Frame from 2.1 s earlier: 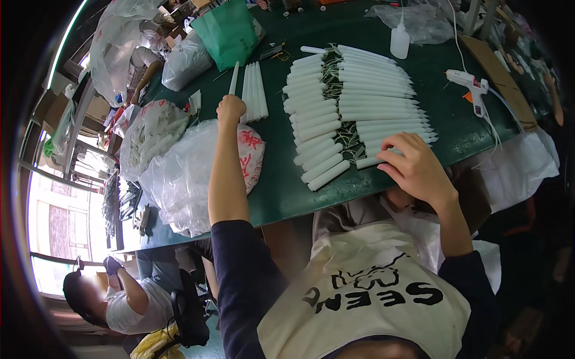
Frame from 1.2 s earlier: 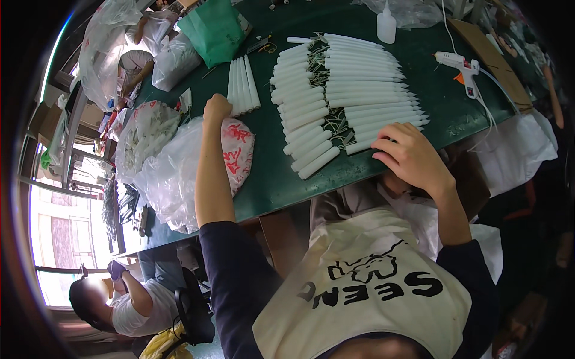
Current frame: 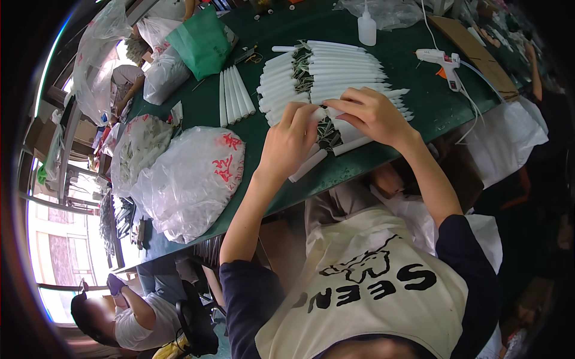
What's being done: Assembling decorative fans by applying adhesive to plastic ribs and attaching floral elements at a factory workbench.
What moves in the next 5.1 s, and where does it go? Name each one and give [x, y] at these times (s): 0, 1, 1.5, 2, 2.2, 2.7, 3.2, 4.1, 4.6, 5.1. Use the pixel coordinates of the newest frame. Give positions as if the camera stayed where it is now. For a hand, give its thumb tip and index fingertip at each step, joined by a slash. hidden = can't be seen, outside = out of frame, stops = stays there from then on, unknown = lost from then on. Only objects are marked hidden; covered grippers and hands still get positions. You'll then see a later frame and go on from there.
white plastic taper candle: [338, 108] [348, 118] [353, 120] [356, 134] [358, 144] [362, 154] [358, 158] [343, 146] [342, 156] [305, 136]
left hand: [316, 123]/[315, 110] [329, 134]/[321, 120] [332, 134]/[325, 122] [332, 148]/[330, 131] [338, 160]/[334, 143] [337, 170]/[337, 152] [336, 174]/[331, 163] [322, 166]/[314, 152] [318, 174]/[321, 159] [294, 154]/[288, 144]
right hand: [339, 118]/[327, 103] [344, 125]/[333, 105] [346, 129]/[336, 109] [347, 145]/[345, 128] [354, 150]/[350, 135] [355, 161]/[349, 147] [352, 167]/[349, 155] [341, 159]/[335, 144] [343, 170]/[339, 160] [330, 157]/[321, 134]

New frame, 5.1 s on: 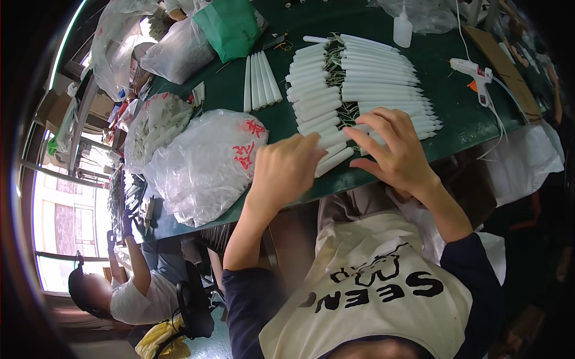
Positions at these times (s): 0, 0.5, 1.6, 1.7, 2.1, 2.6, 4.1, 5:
white plastic taper candle: [346, 136] [232, 73] [246, 80] stops
white plastic taper candle: hidden hidden [366, 95] [366, 95] [366, 95] [361, 99] [382, 118] [389, 149]
left hand: [320, 149]/[315, 137] [232, 88]/[230, 88] [245, 88]/[237, 82] [268, 78]/[265, 68] [335, 110]/[331, 98] [337, 107]/[331, 98] [362, 134]/[356, 116] [369, 161]/[363, 148]
right hand: [356, 156]/[351, 132] [390, 154]/[390, 144] [401, 149]/[405, 144] [404, 144]/[406, 139] [381, 125]/[378, 114] [371, 109]/[362, 87] [382, 124]/[368, 105] [386, 156]/[380, 141]

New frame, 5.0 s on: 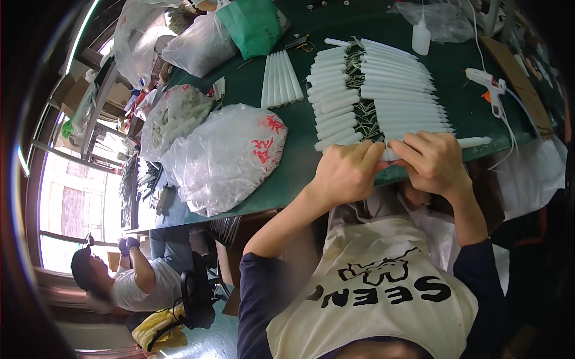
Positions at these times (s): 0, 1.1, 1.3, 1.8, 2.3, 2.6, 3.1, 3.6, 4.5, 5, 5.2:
white plastic taper candle: [402, 151] [405, 162] [402, 161] [398, 147] [395, 156] [390, 158] [374, 151] [366, 147] [252, 77] [260, 79] [263, 79]
left hand: [382, 162]/[377, 149] [380, 176]/[379, 162] [380, 172]/[378, 160] [362, 153]/[362, 139] [366, 170]/[362, 154] [356, 169]/[357, 156] [350, 160]/[344, 151] [363, 164]/[335, 153] [245, 93]/[241, 95] [257, 96]/[252, 92] [259, 103]/[254, 94]
right hand: [400, 158]/[394, 143] [395, 172]/[395, 157] [393, 170]/[393, 157] [384, 155]/[384, 141] [386, 164]/[383, 151] [380, 167]/[380, 156] [368, 161]/[368, 146] [363, 150]/[352, 117] [412, 144]/[413, 137] [418, 148]/[420, 141] [419, 151]/[422, 145]

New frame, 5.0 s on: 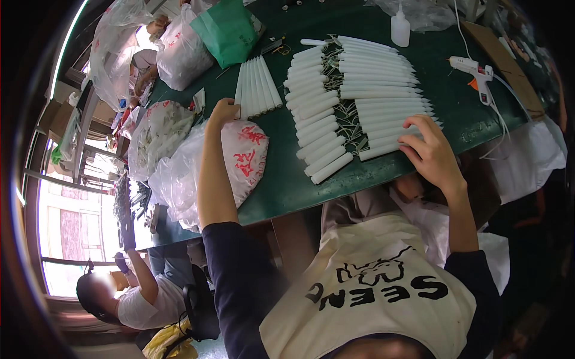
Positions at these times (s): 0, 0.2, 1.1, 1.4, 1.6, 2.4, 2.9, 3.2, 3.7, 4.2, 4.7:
white plastic taper candle: [360, 95] [360, 95] [360, 95] [360, 95] [360, 95] [374, 108] [386, 126] [386, 132] [387, 138] [390, 142] [391, 156]
left hand: [239, 105]/[234, 101] [242, 112]/[236, 102] [231, 113]/[229, 108] [321, 102]/[315, 91] [328, 110]/[325, 98] [351, 119]/[345, 105] [361, 142]/[353, 122] [360, 143]/[357, 127] [363, 151]/[354, 131] [362, 156]/[358, 137] [365, 167]/[363, 149]
right hand: [405, 147]/[407, 141] [407, 150]/[410, 144] [405, 154]/[407, 148] [398, 149]/[402, 144] [388, 150]/[388, 143] [376, 111]/[368, 95] [381, 133]/[370, 111] [384, 137]/[371, 117] [380, 142]/[369, 124] [385, 144]/[373, 126] [382, 161]/[379, 147]

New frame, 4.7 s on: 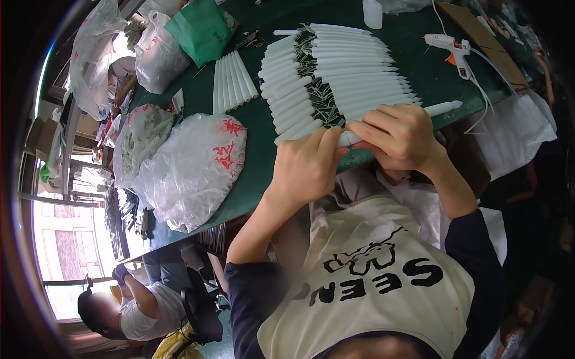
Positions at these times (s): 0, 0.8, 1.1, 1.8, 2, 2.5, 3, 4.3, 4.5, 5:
white plastic taper candle: [367, 133] [368, 149] [365, 150] [350, 137] [352, 141] [345, 139] [334, 135] [198, 88] [202, 92] [211, 89]
left hand: [343, 148]/[339, 130] [344, 165]/[343, 151] [341, 166]/[341, 151] [333, 157]/[325, 141] [331, 157]/[325, 140] [322, 159]/[320, 143] [308, 158]/[305, 142] [202, 91]/[197, 102] [205, 97]/[199, 105] [212, 103]/[207, 99]
right hand: [360, 141]/[355, 126] [365, 156]/[368, 151] [360, 161]/[357, 148] [348, 141]/[341, 129] [351, 149]/[348, 138] [345, 156]/[340, 142] [339, 149]/[333, 133] [364, 129]/[361, 124] [369, 131]/[368, 127] [377, 136]/[378, 132]

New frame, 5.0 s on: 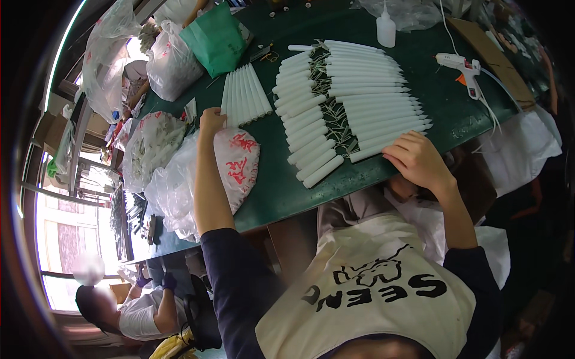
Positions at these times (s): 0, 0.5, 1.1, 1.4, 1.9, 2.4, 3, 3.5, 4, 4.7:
white plastic taper candle: [349, 92] [349, 92] [349, 96] [360, 100] [369, 113] [373, 120] [371, 123] [376, 129] [381, 146] [383, 165]
left hand: [225, 114]/[220, 109] [299, 103]/[294, 94] [314, 104]/[308, 96] [333, 111]/[328, 101] [346, 129]/[337, 111] [350, 133]/[342, 117] [349, 141]/[342, 123] [353, 143]/[347, 129] [359, 159]/[356, 144] [359, 177]/[358, 163]
right hand: [388, 156]/[389, 152] [387, 155]/[389, 152] [376, 133]/[370, 120] [368, 104]/[353, 80] [371, 120]/[359, 99] [371, 123]/[362, 108] [369, 132]/[359, 108] [371, 139]/[361, 118] [374, 154]/[370, 135] [377, 170]/[372, 155]

